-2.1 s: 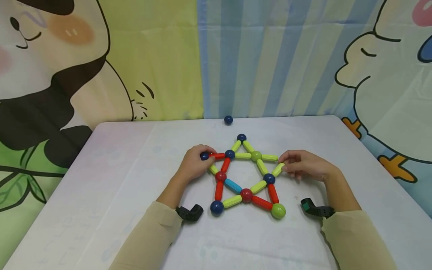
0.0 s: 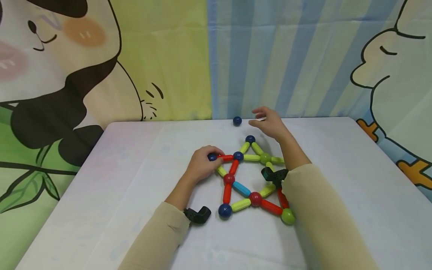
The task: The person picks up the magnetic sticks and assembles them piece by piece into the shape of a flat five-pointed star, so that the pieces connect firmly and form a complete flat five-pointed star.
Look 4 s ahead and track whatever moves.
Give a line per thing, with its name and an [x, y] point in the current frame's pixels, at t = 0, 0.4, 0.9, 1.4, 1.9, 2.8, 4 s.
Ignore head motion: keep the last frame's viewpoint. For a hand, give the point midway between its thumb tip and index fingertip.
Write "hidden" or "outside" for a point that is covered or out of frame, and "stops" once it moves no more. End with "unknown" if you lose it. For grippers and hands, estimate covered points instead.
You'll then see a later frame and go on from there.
dark blue magnetic ball: [237, 121] [237, 121] [237, 121] [240, 119] [243, 117] [263, 121] [296, 159]
right hand: [250, 117] [243, 118] [238, 119] [240, 118] [243, 115] [263, 120] [296, 157]

